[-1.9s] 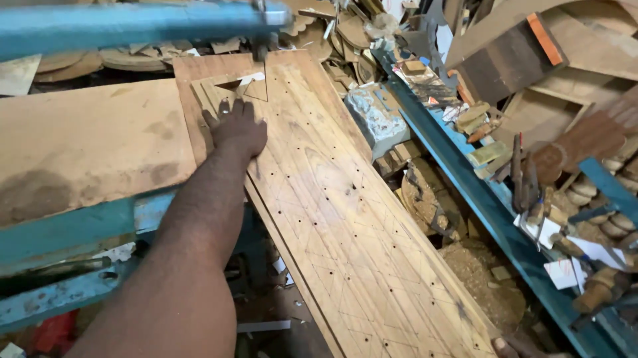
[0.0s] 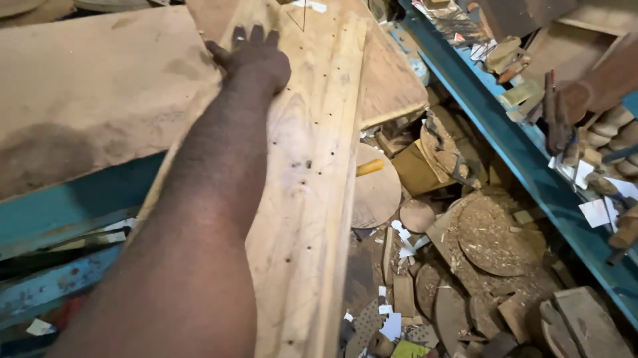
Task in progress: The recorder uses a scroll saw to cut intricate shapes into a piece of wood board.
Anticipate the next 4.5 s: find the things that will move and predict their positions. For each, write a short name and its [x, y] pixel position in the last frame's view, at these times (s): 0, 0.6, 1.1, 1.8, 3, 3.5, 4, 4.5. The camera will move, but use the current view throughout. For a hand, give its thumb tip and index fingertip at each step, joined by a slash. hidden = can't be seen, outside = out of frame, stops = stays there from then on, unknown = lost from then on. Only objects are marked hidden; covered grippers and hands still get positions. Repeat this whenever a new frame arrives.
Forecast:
long wooden board with drilled holes: [279, 204] [256, 181] [260, 154] [259, 141] [245, 153] [241, 94] [245, 90] [248, 105]
left hand: [272, 56]/[274, 27] [275, 53]/[270, 27] [279, 53]/[271, 29] [283, 49]/[269, 28] [308, 73]/[278, 73] [291, 76]/[260, 72] [286, 77]/[257, 76] [294, 72]/[261, 75]

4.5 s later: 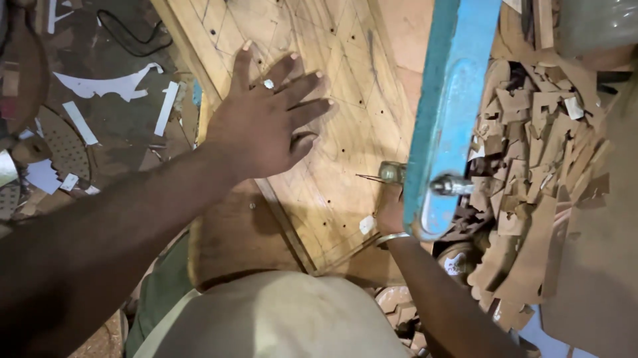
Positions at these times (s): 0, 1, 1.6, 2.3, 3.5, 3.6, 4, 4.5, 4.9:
long wooden board with drilled holes: [309, 89] [308, 78] [271, 86] [273, 93] [305, 101] [305, 103] [304, 103] [299, 94] [286, 87]
left hand: [309, 141]/[323, 101] outside [132, 41]/[133, 33] [127, 39]/[128, 33] [161, 4]/[168, 10] [158, 7]/[167, 13] [157, 10]/[165, 15] [153, 5]/[152, 4] [129, 8]/[140, 7]
right hand: [393, 179]/[398, 184] [388, 177]/[395, 161] [390, 181]/[398, 162] [392, 157]/[415, 130] [392, 164]/[402, 152] [391, 162]/[399, 151] [393, 158]/[417, 136] [389, 178]/[395, 165] [391, 180]/[401, 169]

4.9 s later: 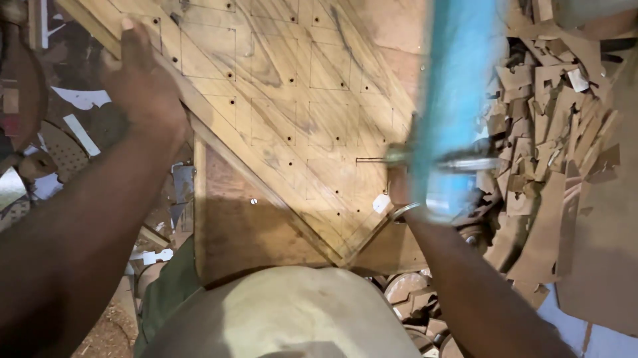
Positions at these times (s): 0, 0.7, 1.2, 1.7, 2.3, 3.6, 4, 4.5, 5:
long wooden board with drilled holes: [284, 89] [289, 93] [296, 87] [315, 93] [315, 92] [286, 78] [282, 81] [292, 93] [310, 97]
left hand: [122, 26]/[133, 23] [132, 21]/[136, 16] [265, 93]/[211, 43] [282, 89]/[245, 42] [280, 84]/[242, 37] [316, 132]/[313, 80] [313, 121]/[305, 68] [313, 114]/[303, 66] [318, 107]/[307, 60]
right hand: [396, 174]/[405, 162] [396, 169]/[401, 157] [396, 163]/[396, 153] [400, 153]/[400, 145] [392, 150]/[392, 140] [390, 151]/[392, 137] [392, 142]/[392, 127] [402, 155]/[403, 138] [414, 134]/[417, 113]

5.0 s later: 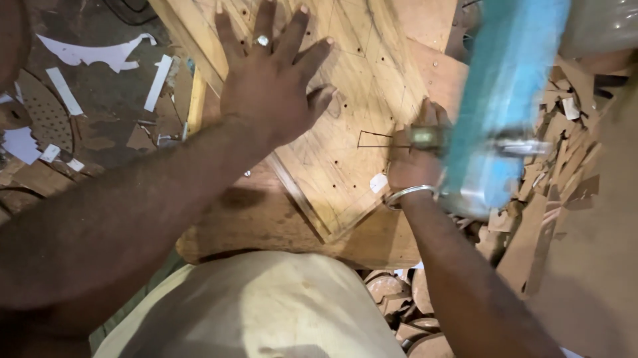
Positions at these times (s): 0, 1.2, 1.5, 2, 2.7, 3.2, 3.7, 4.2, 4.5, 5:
long wooden board with drilled holes: [319, 80] [336, 87] [335, 83] [337, 83] [332, 82] [334, 80] [335, 80] [334, 78] [333, 78] [317, 50]
left hand: [328, 88]/[324, 37] [329, 77]/[319, 26] [326, 75]/[316, 24] [327, 73]/[318, 25] [325, 68]/[314, 20] [324, 65]/[316, 18] [324, 62]/[315, 18] [323, 60]/[312, 15] [321, 58]/[310, 17] [315, 74]/[306, 24]
right hand: [417, 135]/[422, 114] [403, 121]/[403, 149] [411, 130]/[405, 126] [407, 125]/[419, 107] [404, 112]/[431, 88] [405, 110]/[433, 85] [406, 105]/[436, 81] [405, 102]/[433, 79] [405, 102]/[432, 78] [410, 100]/[430, 72]

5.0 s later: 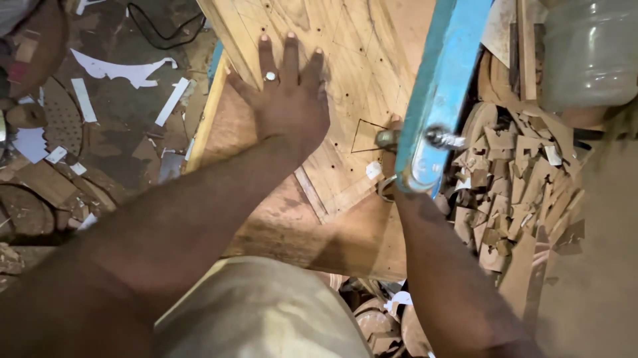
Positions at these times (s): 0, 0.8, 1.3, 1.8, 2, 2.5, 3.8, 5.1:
long wooden board with drilled holes: [324, 75] [323, 63] [351, 55] [388, 53] [405, 59] [450, 107] [470, 116] [470, 140]
left hand: [321, 90]/[317, 50] [330, 101]/[325, 62] [344, 96]/[347, 61] [361, 99]/[369, 71] [367, 102]/[380, 79] [395, 102]/[414, 82] [350, 124]/[348, 78] [360, 127]/[360, 81]
right hand: [403, 126]/[422, 104] [410, 155]/[420, 135] [398, 173]/[404, 155] [385, 173]/[390, 155] [383, 181]/[389, 163] [375, 197]/[389, 190] [371, 207]/[399, 188] [464, 187]/[451, 178]

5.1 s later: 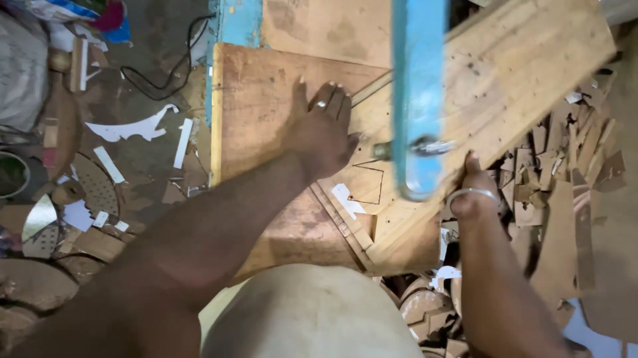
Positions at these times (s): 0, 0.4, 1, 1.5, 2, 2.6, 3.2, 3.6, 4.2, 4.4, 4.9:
long wooden board with drilled holes: [469, 114] [473, 129] [459, 116] [459, 113] [456, 125] [463, 117] [446, 109] stops
left hand: [356, 135]/[345, 92] [357, 134]/[353, 94] [353, 126]/[345, 88] [353, 123]/[345, 88] [350, 126]/[343, 93] [342, 142]/[341, 103] [341, 142]/[336, 103] stops
right hand: [477, 156]/[463, 151] [467, 178]/[454, 188] [438, 176]/[437, 175] [419, 175]/[424, 165] [403, 172]/[420, 162] [392, 188]/[401, 177] [398, 188]/[409, 170] [397, 185]/[409, 171] [396, 183]/[416, 166] [395, 180]/[416, 161] [393, 179]/[406, 171]

